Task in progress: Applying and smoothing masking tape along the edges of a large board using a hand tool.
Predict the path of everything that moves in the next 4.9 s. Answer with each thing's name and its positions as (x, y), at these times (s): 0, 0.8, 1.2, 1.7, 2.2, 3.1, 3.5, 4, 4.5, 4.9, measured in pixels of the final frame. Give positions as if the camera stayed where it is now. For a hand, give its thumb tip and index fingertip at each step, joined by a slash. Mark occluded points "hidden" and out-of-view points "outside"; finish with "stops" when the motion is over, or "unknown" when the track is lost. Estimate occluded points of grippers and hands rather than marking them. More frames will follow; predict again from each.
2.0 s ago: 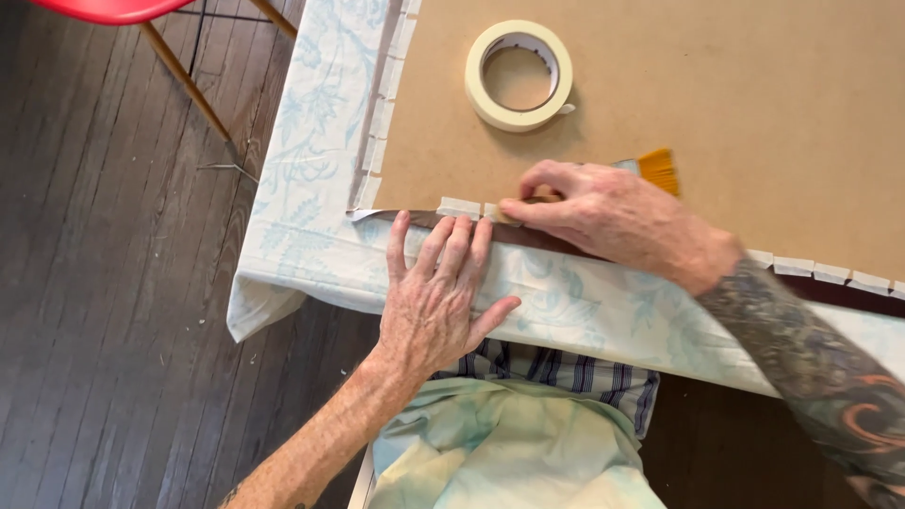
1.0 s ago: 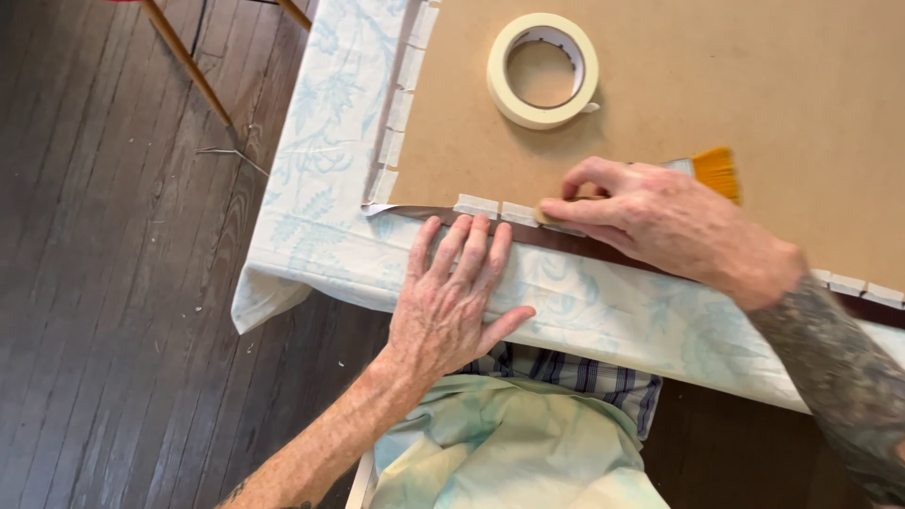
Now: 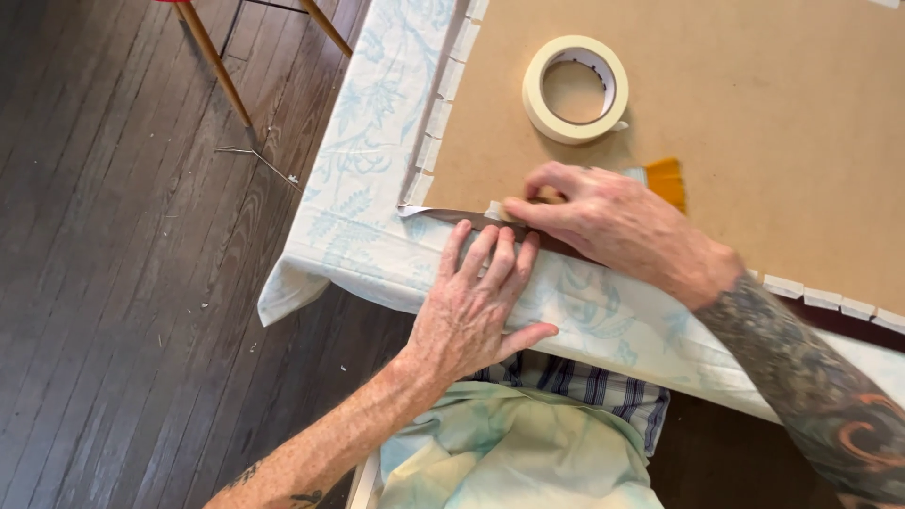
wooden brush with orange bristles: (633, 180) (637, 197) (675, 195) (734, 166) (762, 192) stops
roll of masking tape: (575, 89) (575, 89) (575, 89) (575, 89) (575, 89) (590, 83) (594, 106) (585, 74) (581, 89) (581, 89)
short strip of masking tape: hidden hidden hidden hidden hidden (655, 150) (665, 126) (564, 214) (526, 228) (526, 226)
left hand: (561, 327)/(529, 237) (561, 328)/(530, 235) (559, 318)/(530, 233) (406, 221)/(390, 223) (438, 204)/(439, 156) (623, 142)/(631, 135) (647, 115)/(642, 114) (626, 127)/(679, 44) (405, 235)/(389, 209) (400, 209)/(391, 197)
right hand: (536, 227)/(511, 202) (527, 229)/(509, 206) (563, 240)/(539, 212) (707, 181)/(716, 140) (614, 174)/(644, 118) (635, 144)/(652, 125) (656, 120)/(661, 115) (557, 231)/(558, 198) (517, 236)/(526, 183) (517, 235)/(519, 206)

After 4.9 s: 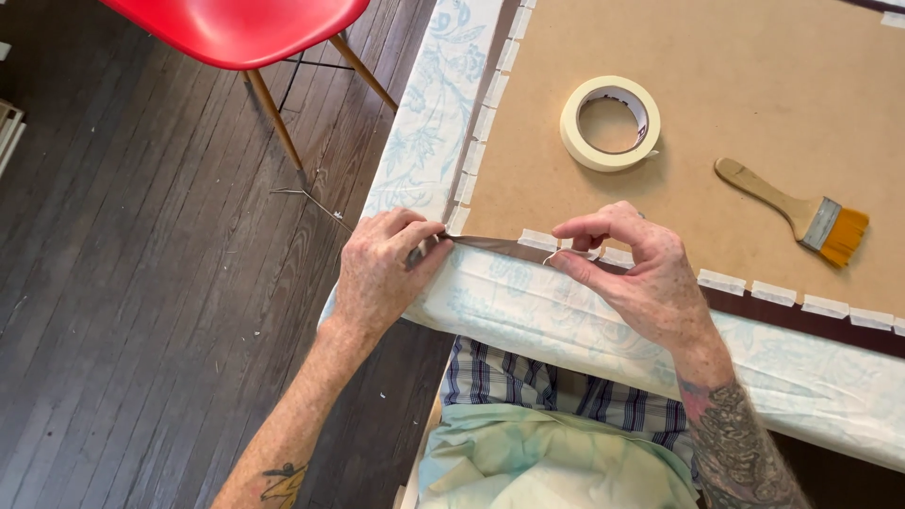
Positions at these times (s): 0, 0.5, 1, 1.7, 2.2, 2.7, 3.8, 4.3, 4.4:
short strip of masking tape: (564, 253) (545, 248) (500, 232) stops
left hand: (447, 241)/(439, 230) (442, 237)/(452, 228) (442, 234)/(431, 210) (445, 235)/(433, 214) stops
right hand: (555, 262)/(557, 235) (544, 253)/(544, 239) (502, 235)/(497, 203) (498, 236)/(504, 223) (498, 231)/(505, 224) (489, 237)/(508, 229) (504, 249)/(516, 205) (508, 241)/(504, 208) (488, 246)/(497, 204)

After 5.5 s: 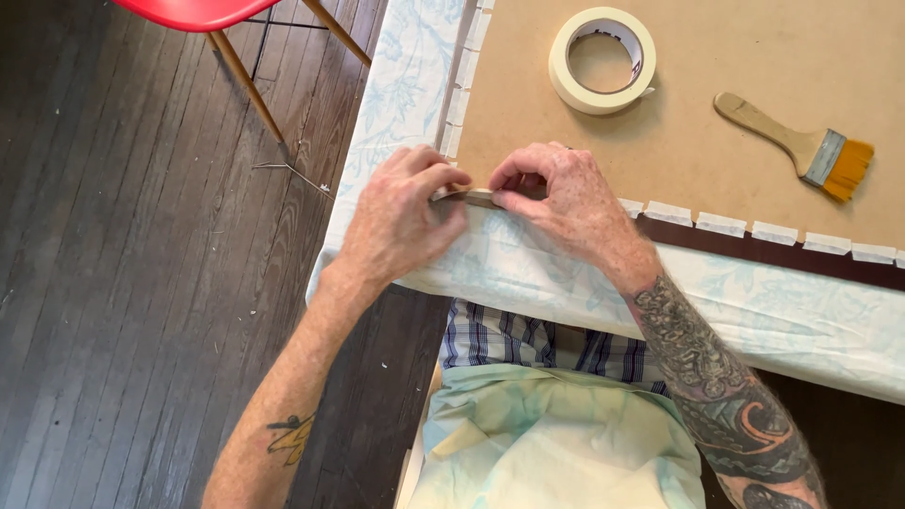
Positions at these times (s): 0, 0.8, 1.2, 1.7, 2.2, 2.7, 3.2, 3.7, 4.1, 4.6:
left hand: (461, 205)/(467, 187) (470, 189)/(467, 189) (471, 188)/(466, 187) (471, 186)/(461, 187) (468, 183)/(460, 186) (466, 177)/(458, 186) (457, 179)/(446, 187) (469, 197)/(444, 161) (470, 200)/(443, 156) (474, 207)/(485, 194)
right hand: (492, 202)/(493, 192) (489, 189)/(500, 183) (488, 189)/(504, 195) (492, 196)/(508, 195) (487, 192)/(505, 193) (489, 192)/(514, 197) (491, 194)/(514, 192) (493, 198)/(510, 171) (500, 197)/(518, 173) (514, 187)/(532, 196)

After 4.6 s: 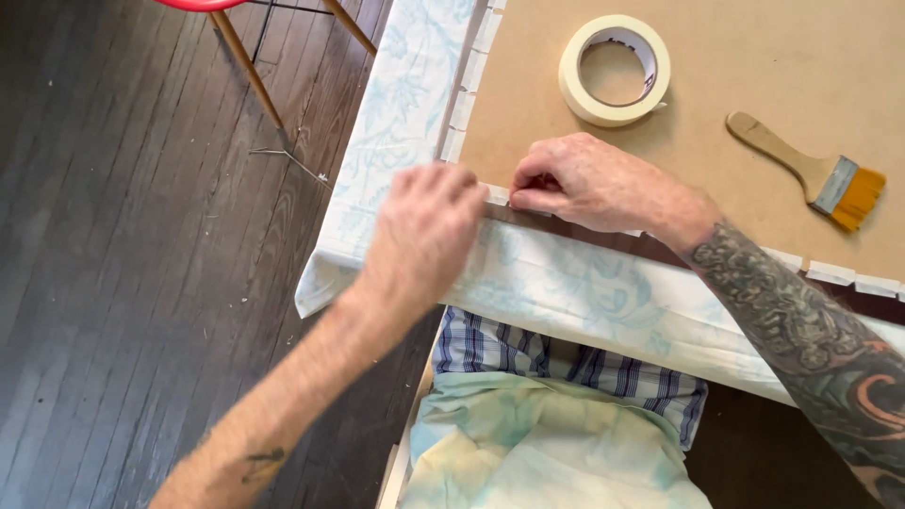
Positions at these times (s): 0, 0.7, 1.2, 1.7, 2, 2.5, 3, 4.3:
left hand: (470, 214)/(482, 202) (504, 258)/(481, 209) (509, 260)/(481, 208) (508, 259)/(482, 208) (515, 258)/(491, 200) (524, 262)/(496, 198) (509, 260)/(484, 209) (437, 202)/(427, 193)
right hand: (512, 197)/(530, 206) (467, 190)/(491, 202) (482, 189)/(514, 200) (504, 185)/(535, 193) (517, 186)/(541, 196) (500, 186)/(520, 192) (501, 186)/(526, 197) (593, 217)/(587, 216)

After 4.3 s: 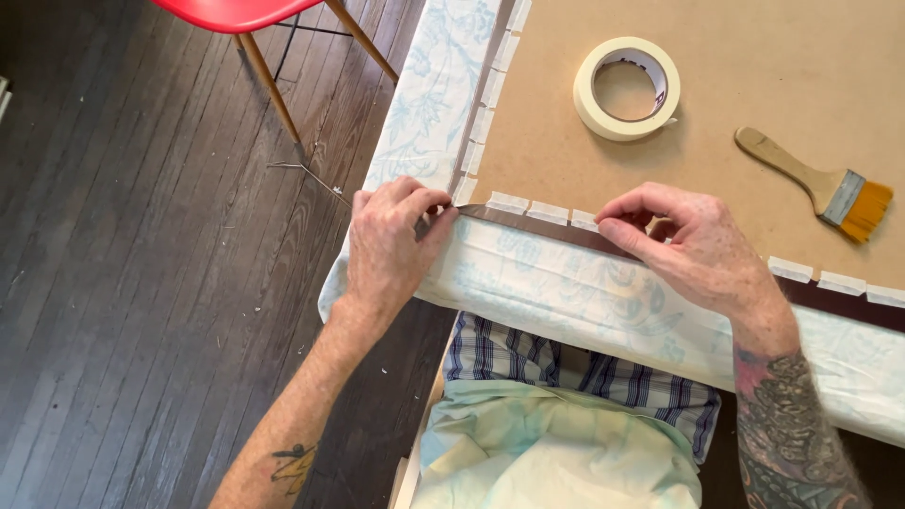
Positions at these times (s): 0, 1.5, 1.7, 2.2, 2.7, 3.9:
roll of masking tape: (626, 88) (629, 87) (635, 98) (642, 104) (653, 102) (658, 110)
short strip of masking tape: hidden (668, 138) (698, 157) (720, 148) (720, 157) (625, 238)
left hand: (454, 213)/(446, 204) (630, 139)/(679, 99) (670, 147)/(685, 133) (693, 148)/(695, 142) (701, 110)/(706, 108) (456, 216)/(441, 210)
right hand: (605, 228)/(599, 227) (675, 147)/(702, 118) (716, 169)/(739, 134) (699, 144)/(715, 130) (699, 146)/(704, 141) (622, 244)/(619, 206)

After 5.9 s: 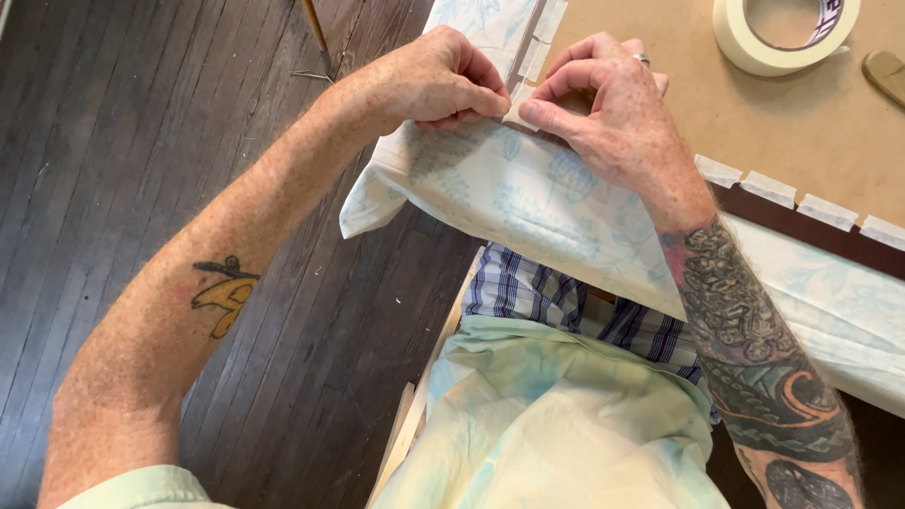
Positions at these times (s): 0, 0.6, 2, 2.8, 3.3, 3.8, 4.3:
right hand: (517, 108)/(534, 119) (518, 108)/(534, 114) (568, 92)/(556, 80) (532, 124)/(533, 104) (523, 113)/(542, 124) (533, 100)/(545, 115) (527, 114)/(554, 135)

